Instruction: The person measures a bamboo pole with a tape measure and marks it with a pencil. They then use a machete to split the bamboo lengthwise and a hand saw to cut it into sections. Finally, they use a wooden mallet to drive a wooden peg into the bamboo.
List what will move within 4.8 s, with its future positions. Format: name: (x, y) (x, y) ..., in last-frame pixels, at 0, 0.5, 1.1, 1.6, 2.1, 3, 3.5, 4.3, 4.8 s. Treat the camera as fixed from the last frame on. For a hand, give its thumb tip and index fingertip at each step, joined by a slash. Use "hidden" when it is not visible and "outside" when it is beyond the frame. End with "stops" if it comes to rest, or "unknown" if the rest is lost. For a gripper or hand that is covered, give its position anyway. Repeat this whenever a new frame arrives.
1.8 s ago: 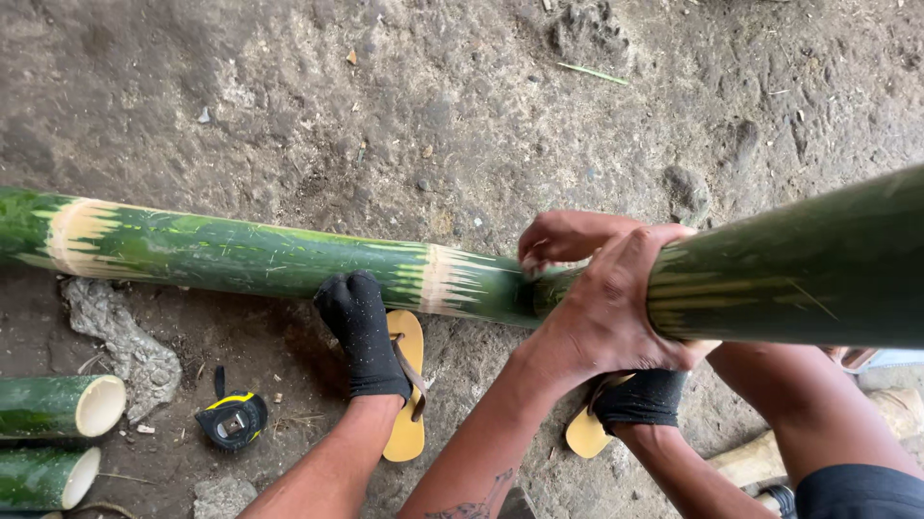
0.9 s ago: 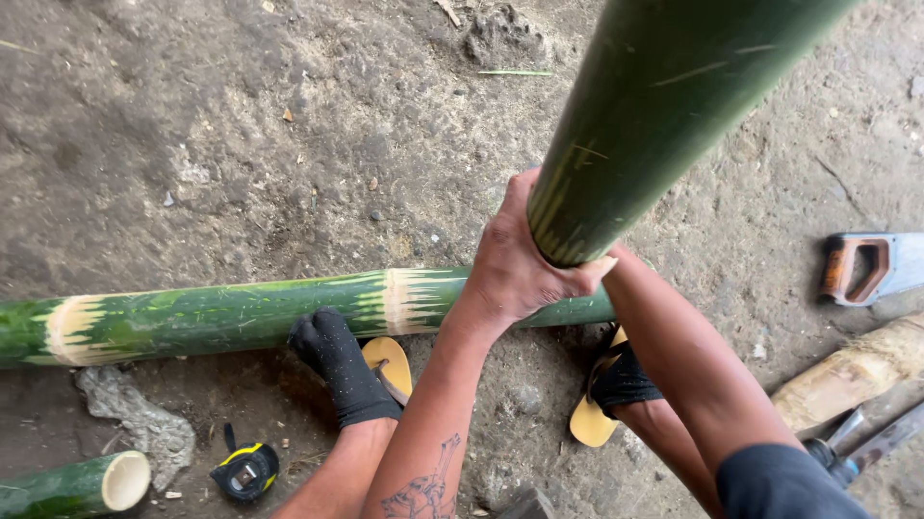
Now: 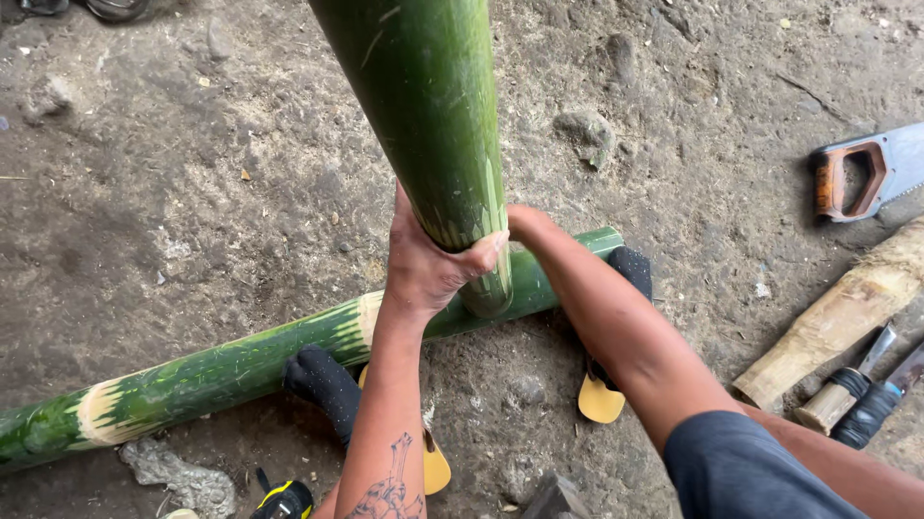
short green bamboo tube: (440, 144) (460, 177) (471, 252) (507, 315) (504, 316) (492, 297) (492, 347) (517, 395) (538, 391)
small yellow pencil: hidden hidden hidden (523, 281) hidden hidden hidden hidden (514, 256)
left hand: (504, 239)/(455, 164) (507, 249)/(464, 182) (516, 296)/(506, 276) (528, 321)/(515, 292) (536, 319)/(495, 254) (514, 339)/(491, 296) (480, 339)/(455, 307) (514, 340)/(495, 304) (511, 340)/(495, 307)
right hand: (453, 237)/(439, 221) (488, 243)/(490, 242) (524, 271)/(514, 262) (529, 285)/(523, 277) (457, 320)/(448, 322) (441, 294)/(440, 280) (472, 289)/(455, 288) (487, 306)/(485, 313) (518, 258)/(519, 271)

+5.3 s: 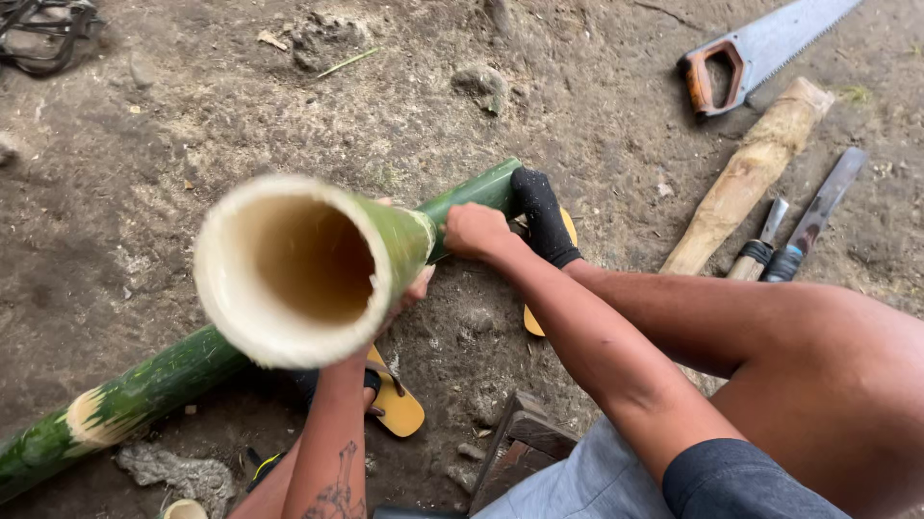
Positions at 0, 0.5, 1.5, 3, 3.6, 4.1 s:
short green bamboo tube: (368, 252) (340, 125) (631, 58) (678, 40) stops
small yellow pencil: (460, 200) (483, 181) hidden (472, 153) hidden hidden
left hand: (418, 259)/(399, 234) (426, 194)/(363, 146) (586, 171)/(588, 167) (446, 204)/(450, 166) (558, 214)/(570, 200) (110, 489)/(165, 488)
right hand: (443, 227)/(457, 231) (479, 189)/(487, 185) (619, 161)/(634, 166) (476, 176)/(478, 169) (599, 201)/(604, 198) (200, 492)/(195, 483)

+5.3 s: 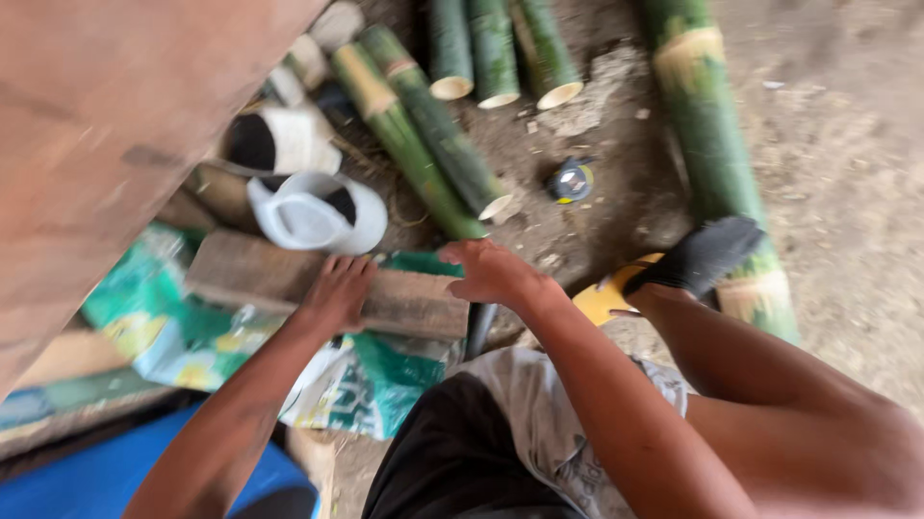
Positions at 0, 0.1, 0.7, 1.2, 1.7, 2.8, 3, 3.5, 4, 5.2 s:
rectangular wooden block: (329, 288) (359, 276) outside outside outside outside outside outside outside outside
left hand: (363, 316)/(376, 260) (383, 317)/(398, 250) (860, 319)/outside outside outside outside outside outside outside outside
right hand: (451, 286)/(442, 250) (468, 278)/(464, 225) outside outside outside outside outside outside outside outside

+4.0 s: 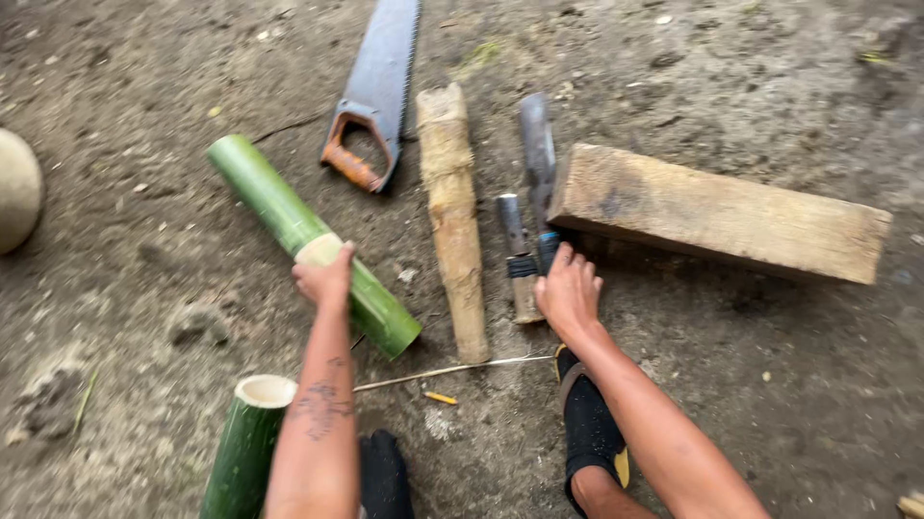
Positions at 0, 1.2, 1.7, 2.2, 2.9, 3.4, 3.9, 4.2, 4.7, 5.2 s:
short green bamboo tube: (310, 245) (481, 156) (475, 215) (459, 226) (458, 238) (460, 249) (437, 213) (432, 204) (448, 199) (465, 225)
machete with dark wrapped handle: (543, 187) (622, 250) (644, 225) (644, 213) (617, 235) (626, 237) (663, 256) (683, 264) (621, 271) (641, 237)
left hand: (352, 246)/(299, 269) (562, 231)/(512, 187) (540, 257)/(511, 189) (534, 266)/(512, 194) (529, 282)/(509, 204) (524, 294)/(501, 211) (493, 214)/(452, 196) (481, 202)/(437, 180) (520, 215)/(465, 183) (563, 246)/(520, 201)
right hand: (542, 277)/(566, 248) (606, 345)/(619, 324) (622, 321)/(651, 305) (623, 307)/(642, 297) (604, 310)/(616, 302) (613, 309)/(629, 300) (638, 318)/(655, 316) (642, 310)/(655, 304) (593, 320)/(605, 320) (612, 316)/(634, 310)

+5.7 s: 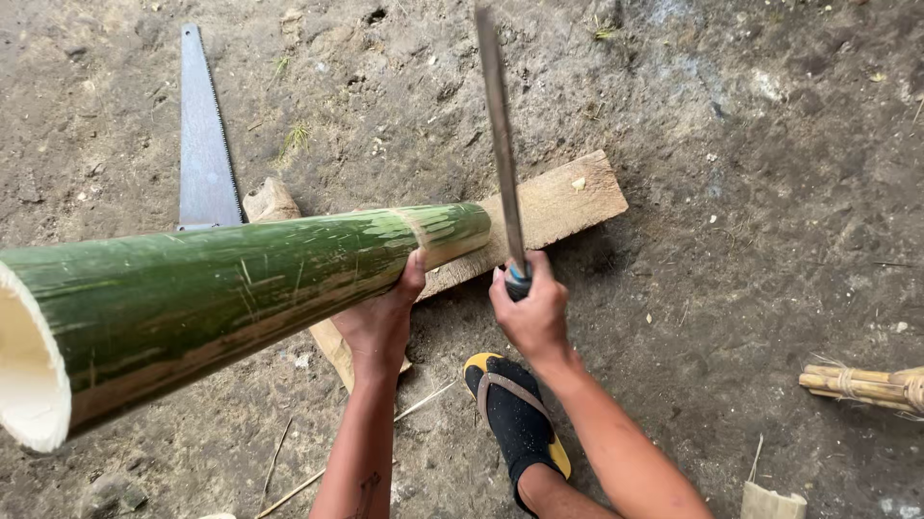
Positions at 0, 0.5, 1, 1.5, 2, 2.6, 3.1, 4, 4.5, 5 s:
short green bamboo tube: (296, 281) (293, 292) (290, 279) (291, 284) (292, 282) (298, 299) (294, 296) (295, 316) (280, 322) (279, 309)
machete with dark wrapped handle: (505, 166) (527, 161) (519, 152) (523, 167) (503, 204) (517, 218) (514, 232) (506, 230) (505, 216) (531, 154)
left hand: (419, 257)/(386, 242) (404, 264)/(356, 254) (410, 255)/(376, 249) (414, 254)/(351, 240) (421, 260)/(378, 246) (431, 280)/(381, 227) (417, 292)/(369, 227) (413, 309)/(366, 232) (386, 318)/(279, 260) (392, 277)/(324, 257)
right hand: (501, 278)/(511, 275) (519, 285)/(533, 281) (508, 272)/(519, 273) (507, 273)/(520, 272) (505, 291)/(518, 288) (515, 288)/(526, 283) (517, 299)/(532, 296) (509, 295)/(522, 292) (511, 286)/(531, 273) (523, 276)/(537, 272)

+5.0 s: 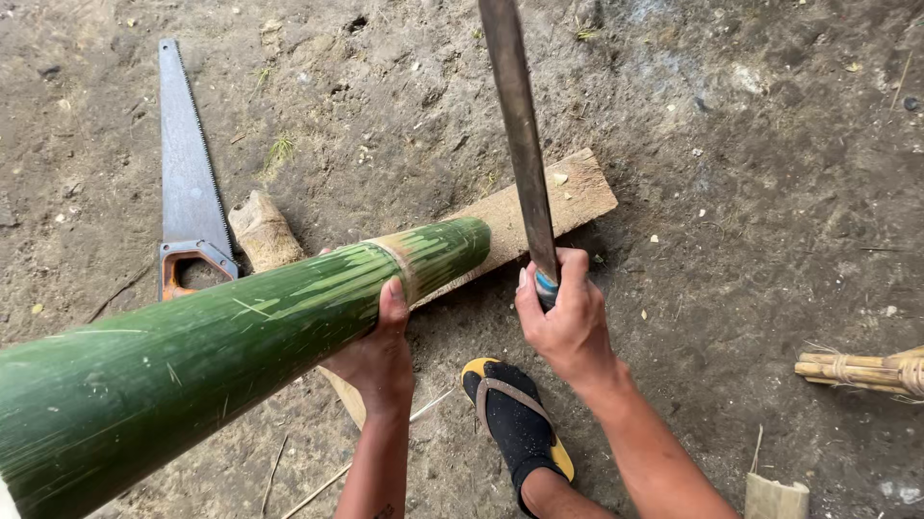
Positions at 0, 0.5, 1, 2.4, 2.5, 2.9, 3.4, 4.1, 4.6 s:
short green bamboo tube: (282, 324) (289, 319) (291, 327) (304, 343) (297, 335) (294, 344) (293, 346) (300, 340) (305, 343)
machete with dark wrapped handle: (525, 156) (520, 172) (512, 163) (525, 196) (539, 169) (517, 201) (516, 205) (517, 200) (514, 222)
left hand: (393, 286)/(324, 270) (400, 282)/(327, 261) (427, 284)/(347, 250) (425, 308)/(361, 257) (426, 308)/(361, 253) (423, 312)/(357, 254) (416, 322)/(350, 256) (425, 325)/(365, 254) (428, 337)/(366, 260)
right hand: (524, 278)/(537, 274) (527, 275)/(540, 277) (522, 278)/(528, 284) (536, 288)/(545, 292) (536, 279)/(546, 284) (529, 289)/(539, 288) (528, 290)/(540, 289) (520, 282)/(528, 280) (519, 286)/(535, 280)

